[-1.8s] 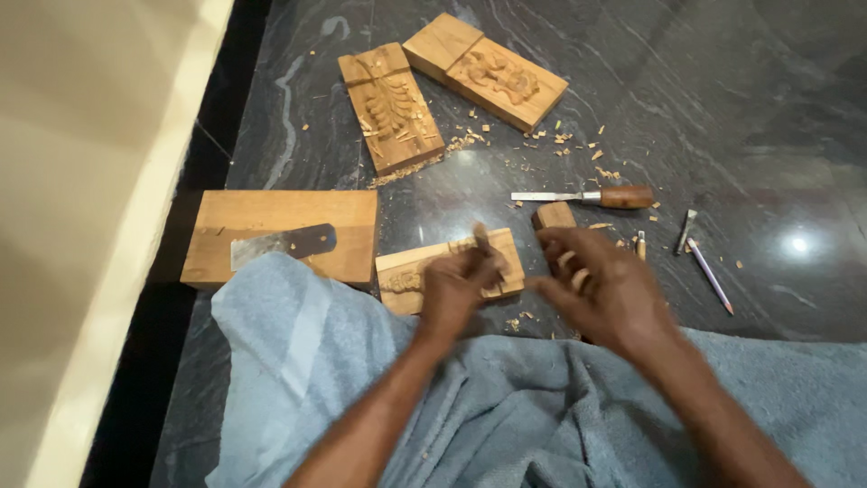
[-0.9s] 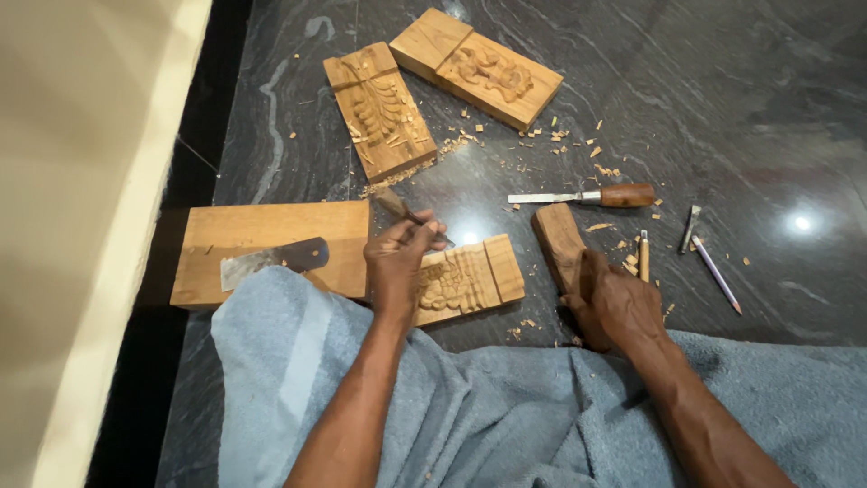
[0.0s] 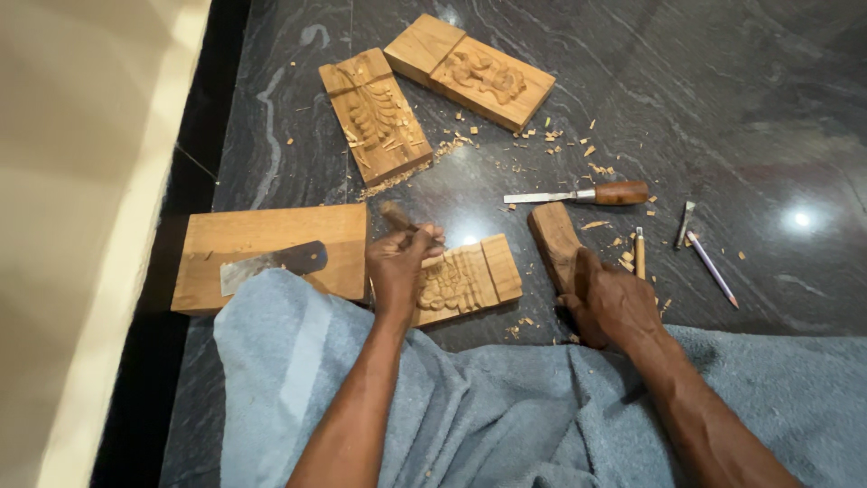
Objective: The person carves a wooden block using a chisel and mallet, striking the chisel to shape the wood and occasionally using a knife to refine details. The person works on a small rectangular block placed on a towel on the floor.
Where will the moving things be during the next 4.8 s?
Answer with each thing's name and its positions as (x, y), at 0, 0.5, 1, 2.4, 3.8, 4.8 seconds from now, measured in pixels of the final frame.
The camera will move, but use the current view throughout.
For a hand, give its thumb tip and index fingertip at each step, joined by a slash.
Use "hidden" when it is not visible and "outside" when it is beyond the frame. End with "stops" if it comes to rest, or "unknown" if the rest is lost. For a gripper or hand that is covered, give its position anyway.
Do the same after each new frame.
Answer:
small chisel with round wooden handle: (408, 225) (425, 244) (413, 225) (438, 234) (442, 237) (424, 228)
wooden block mallet: (561, 255) (562, 254) (563, 256) (471, 176) (469, 203) (566, 179)
left hand: (429, 230)/(434, 231) (446, 244)/(450, 241) (434, 231)/(437, 225) (458, 241)/(450, 218) (460, 246)/(451, 237) (444, 238)/(452, 239)
right hand: (565, 300)/(586, 248) (564, 301)/(586, 249) (557, 305)/(592, 258) (516, 226)/(493, 148) (517, 216)/(479, 177) (570, 243)/(605, 160)

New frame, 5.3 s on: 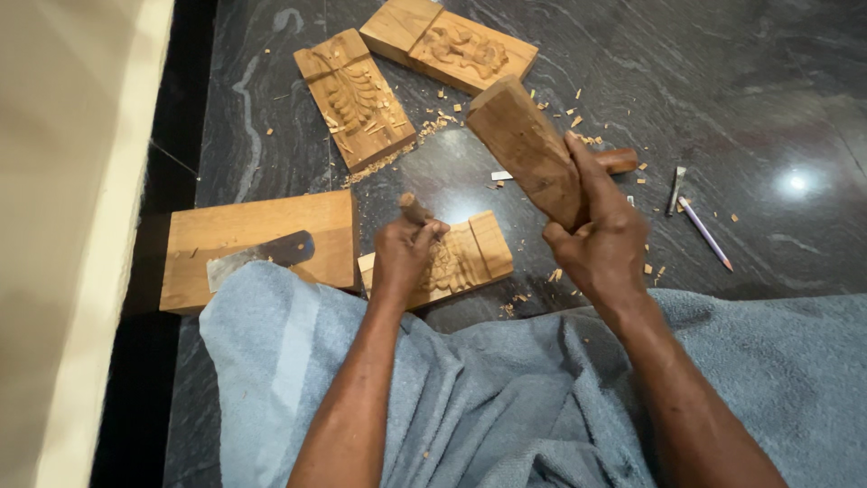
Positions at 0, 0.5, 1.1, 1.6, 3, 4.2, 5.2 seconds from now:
wooden block mallet: (535, 156) (446, 160) (540, 142) (537, 142) (547, 133) (456, 160) (587, 176)
right hand: (554, 227)/(572, 136) (504, 210)/(480, 135) (565, 209)/(583, 118) (563, 206)/(580, 119) (564, 203)/(593, 113) (511, 195)/(481, 137) (574, 247)/(604, 177)

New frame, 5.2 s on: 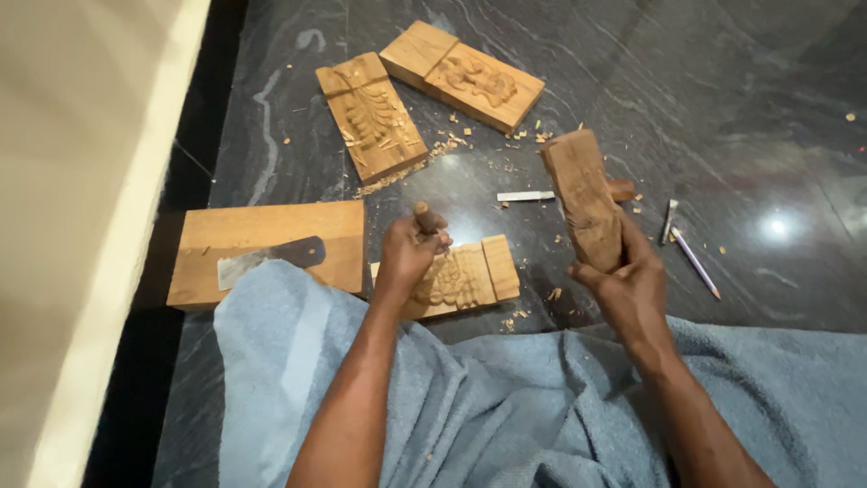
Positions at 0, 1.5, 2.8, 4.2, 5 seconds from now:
small chisel with round wooden handle: (428, 224) (441, 222) (435, 221) (457, 221) (437, 221)
wooden block mallet: (587, 203) (568, 208) (514, 206) (498, 192) (492, 182)
right hand: (572, 267)/(602, 205) (556, 275)/(582, 208) (540, 265)/(545, 188) (529, 251)/(532, 173) (520, 241)/(525, 163)

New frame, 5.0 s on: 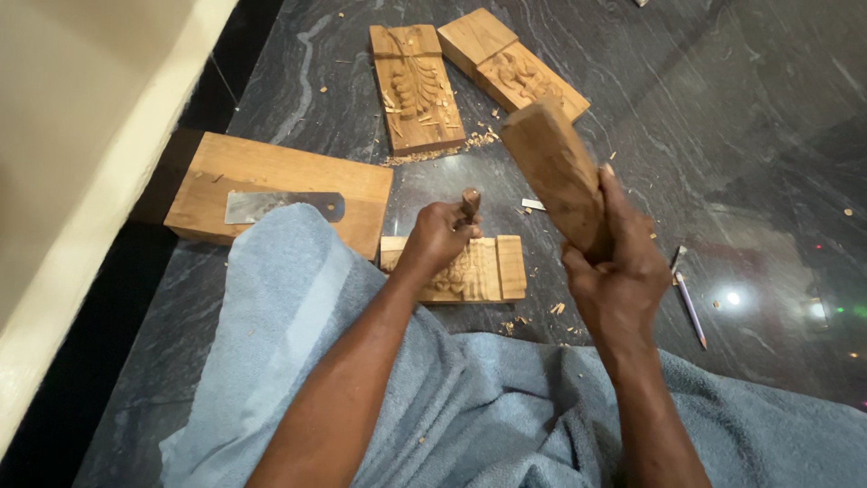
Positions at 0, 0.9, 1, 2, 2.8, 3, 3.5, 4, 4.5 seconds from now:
small chisel with round wooden handle: (469, 209) (484, 212) (482, 214) (472, 209) (475, 212) (477, 216) (481, 222) (475, 213) (475, 218)
wooden block mallet: (562, 183) (529, 188) (520, 190) (506, 190) (588, 177) (577, 179) (556, 196) (590, 186) (581, 184)
right hand: (569, 247)/(606, 173) (563, 244)/(571, 173) (565, 252)/(556, 184) (549, 252)/(540, 179) (583, 245)/(638, 168) (577, 241)/(627, 167) (574, 255)/(600, 186) (599, 251)/(642, 179) (593, 246)/(633, 178)

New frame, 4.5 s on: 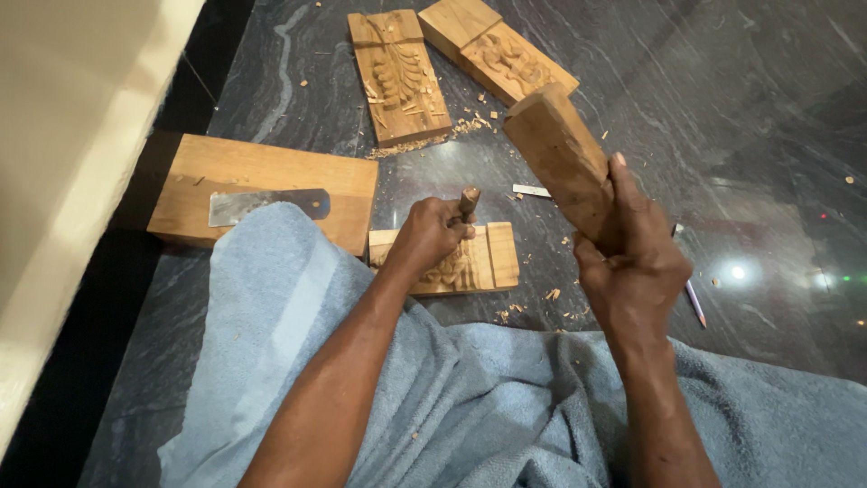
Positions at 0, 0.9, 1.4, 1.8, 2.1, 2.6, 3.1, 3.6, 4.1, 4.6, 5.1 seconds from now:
small chisel with round wooden handle: (466, 209) (425, 167) (449, 200) (443, 213) (424, 191) (414, 191) (440, 208) (436, 209) (431, 207) (450, 214) (456, 218)
wooden block mallet: (568, 169) (599, 210) (607, 202) (600, 206) (559, 233) (526, 251) (529, 251) (526, 249) (542, 230) (532, 161) (503, 175)
left hand: (471, 228)/(471, 221) (448, 187)/(447, 178) (462, 217)/(458, 215) (460, 222)/(461, 214) (442, 197)/(449, 198) (434, 194)/(432, 160) (459, 214)/(456, 214) (451, 222)/(456, 226) (450, 219)/(456, 219) (461, 230)/(460, 230) (471, 229)/(462, 228)
right hand: (585, 233)/(620, 160) (591, 271)/(636, 199) (595, 267)/(647, 200) (593, 274)/(637, 205) (542, 281)/(576, 231) (522, 295)/(532, 280) (521, 295)/(529, 272) (520, 291)/(524, 271) (536, 287)/(549, 265) (568, 222)/(576, 146) (545, 234)/(539, 160)

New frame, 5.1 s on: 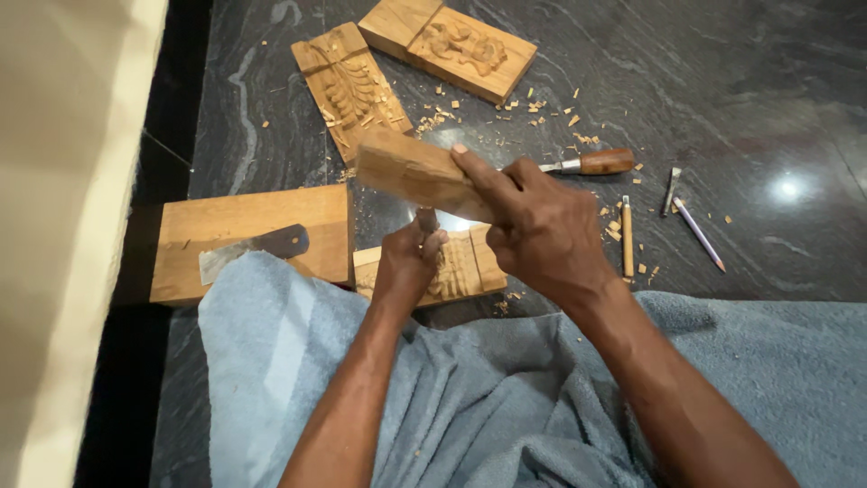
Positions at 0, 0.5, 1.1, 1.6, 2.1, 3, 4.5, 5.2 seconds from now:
small chisel with round wooden handle: (428, 224) (390, 210) (418, 215) (431, 226) (423, 218) (428, 211) (415, 217) (437, 226)
wooden block mallet: (436, 179) (513, 155) (485, 148) (446, 192) (451, 181) (463, 156) (591, 101) (460, 192)
left hand: (445, 230)/(438, 231) (411, 213)/(420, 210) (435, 226)/(441, 231) (447, 228)/(441, 226) (442, 223)/(444, 226) (442, 225)/(441, 227) (434, 227)/(441, 234) (452, 232)/(445, 228)
right hand: (499, 225)/(464, 156) (533, 228)/(549, 137) (526, 214)/(527, 124) (508, 216)/(459, 167) (505, 232)/(481, 156) (515, 213)/(504, 137) (601, 180)/(649, 89) (521, 232)/(486, 171)

